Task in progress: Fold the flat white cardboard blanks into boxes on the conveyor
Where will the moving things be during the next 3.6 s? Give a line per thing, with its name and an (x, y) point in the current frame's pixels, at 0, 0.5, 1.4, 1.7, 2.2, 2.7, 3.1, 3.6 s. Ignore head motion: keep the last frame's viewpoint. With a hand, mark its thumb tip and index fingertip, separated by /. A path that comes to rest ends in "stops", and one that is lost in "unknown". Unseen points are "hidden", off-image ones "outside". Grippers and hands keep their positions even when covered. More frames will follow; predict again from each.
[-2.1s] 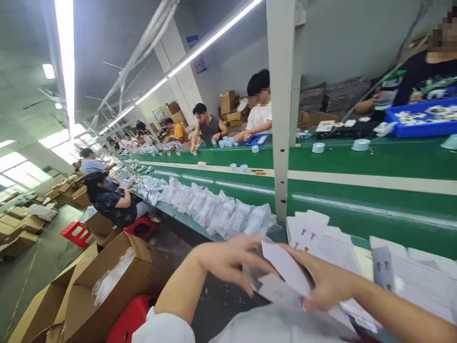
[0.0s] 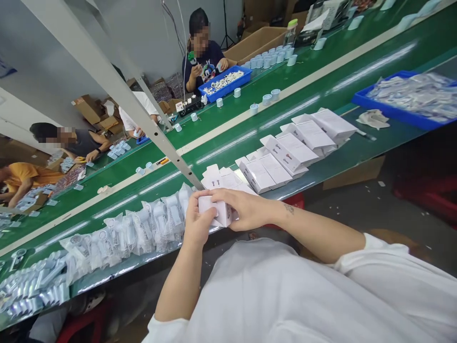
white cardboard box: (216, 211) (224, 213) (262, 211) (265, 193) (286, 158) (284, 165) stops
white cardboard box: hidden hidden hidden hidden hidden hidden (230, 180) (223, 190)
left hand: (216, 209)/(207, 194) (225, 212)/(216, 198) (255, 220)/(254, 203) (268, 192)/(262, 189) (275, 167)/(269, 160) (263, 152)/(272, 157) (222, 166)/(224, 172) (222, 214)/(218, 203)
right hand: (233, 221)/(209, 204) (243, 226)/(213, 199) (286, 185)/(259, 181) (290, 163)/(283, 161) (303, 160)/(299, 155) (308, 159)/(304, 157) (284, 175)/(278, 176) (238, 196)/(237, 189)

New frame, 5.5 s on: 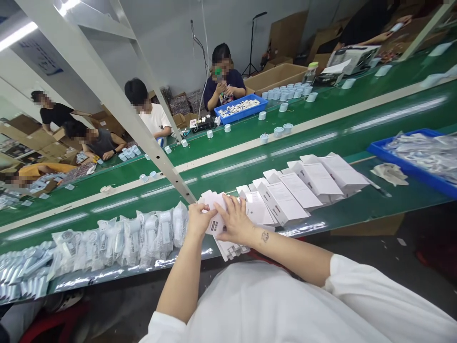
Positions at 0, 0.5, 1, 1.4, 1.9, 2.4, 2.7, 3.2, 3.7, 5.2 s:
white cardboard box: (215, 213) (242, 258) (227, 251) (204, 246) (205, 232) (210, 225) (223, 230) (237, 239) (267, 228) (308, 180)
right hand: (220, 231)/(214, 198) (256, 279)/(207, 246) (255, 267)/(201, 237) (224, 264)/(191, 235) (218, 248)/(205, 237) (223, 249)/(207, 221) (221, 250)/(220, 216) (237, 262)/(235, 217) (269, 261)/(294, 206) (239, 227)/(241, 228)

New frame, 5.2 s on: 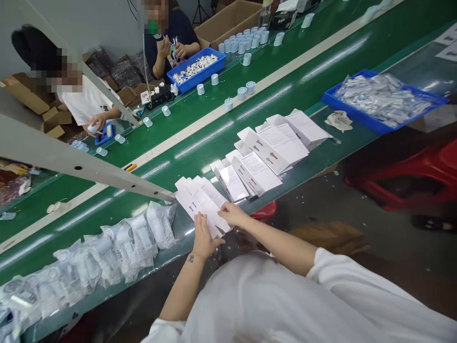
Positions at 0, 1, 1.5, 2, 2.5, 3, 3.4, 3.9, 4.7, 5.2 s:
white cardboard box: (206, 207) (200, 243) (216, 246) (223, 256) (208, 253) (192, 238) (198, 249) (184, 237) (198, 247) (219, 239)
left hand: (220, 238)/(205, 215) (182, 260)/(188, 259) (203, 246)/(200, 244) (201, 260)/(206, 261) (181, 272)/(181, 229) (175, 251)/(165, 226) (145, 274)/(163, 221) (168, 240)/(159, 225) (198, 266)/(179, 238) unknown
right hand: (219, 212)/(221, 213) (199, 289)/(202, 226) (220, 250)/(205, 232) (221, 296)/(193, 236) (222, 293)/(180, 244) (199, 269)/(170, 262) (207, 281)/(187, 263) (184, 284)/(165, 239) (205, 285)/(178, 244) (225, 274)/(208, 230)

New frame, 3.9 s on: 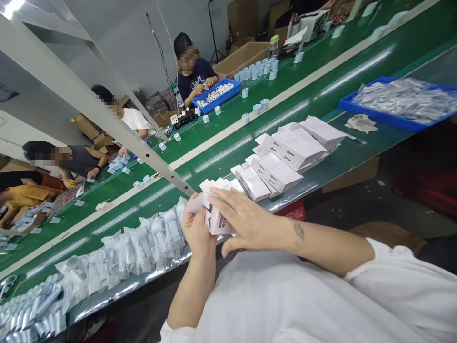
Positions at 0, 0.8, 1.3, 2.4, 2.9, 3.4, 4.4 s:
white cardboard box: (214, 213) (226, 221) (244, 216) (280, 160) stops
white cardboard box: hidden hidden hidden hidden (229, 200) (218, 203) (202, 212)
left hand: (205, 205)/(197, 197) (230, 220)/(214, 204) unknown
right hand: (218, 239)/(206, 197) (235, 242)/(214, 203) (252, 234)/(236, 193) (289, 185)/(289, 189) (250, 208)/(251, 207) (232, 234)/(215, 186) (207, 221)/(205, 218)

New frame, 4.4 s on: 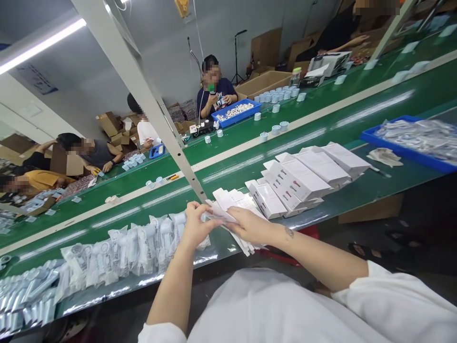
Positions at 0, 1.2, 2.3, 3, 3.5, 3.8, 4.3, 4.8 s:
white cardboard box: (221, 216) (223, 228) (242, 242) (266, 240) (284, 228) (262, 198) (275, 189) (271, 190)
left hand: (220, 221)/(214, 213) (212, 221)/(200, 207) (244, 233)/(234, 212) (269, 240)/(260, 212) (295, 253)/(278, 195) (261, 205)/(270, 175) (268, 192)/(289, 188) (250, 252)/(243, 221)
right hand: (227, 225)/(223, 223) (234, 253)/(216, 223) (251, 264)/(233, 214) (285, 264)/(256, 209) (300, 253)/(294, 192) (298, 236)/(304, 188) (268, 228)/(267, 225) (261, 224)/(261, 225)

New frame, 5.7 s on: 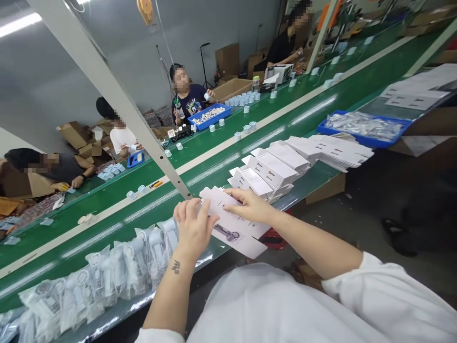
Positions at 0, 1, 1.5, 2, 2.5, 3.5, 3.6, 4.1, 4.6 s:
white cardboard box: (230, 222) (240, 241) (237, 233) (216, 221) (222, 224) (221, 233) (223, 232) (235, 223) (259, 208)
left hand: (214, 214)/(207, 201) (221, 237)/(235, 236) (222, 226)/(217, 203) (212, 221)/(194, 212) (197, 224)/(196, 216) (216, 229)/(203, 211) (221, 230)/(206, 214) (232, 222)/(217, 205) (258, 213)/(243, 185)
right hand: (225, 207)/(216, 196) (263, 268)/(212, 216) (261, 254)/(211, 220) (227, 243)/(211, 204) (224, 238)/(206, 217) (226, 252)/(217, 227) (229, 254)/(218, 219) (244, 247)/(224, 206) (263, 235)/(251, 187)

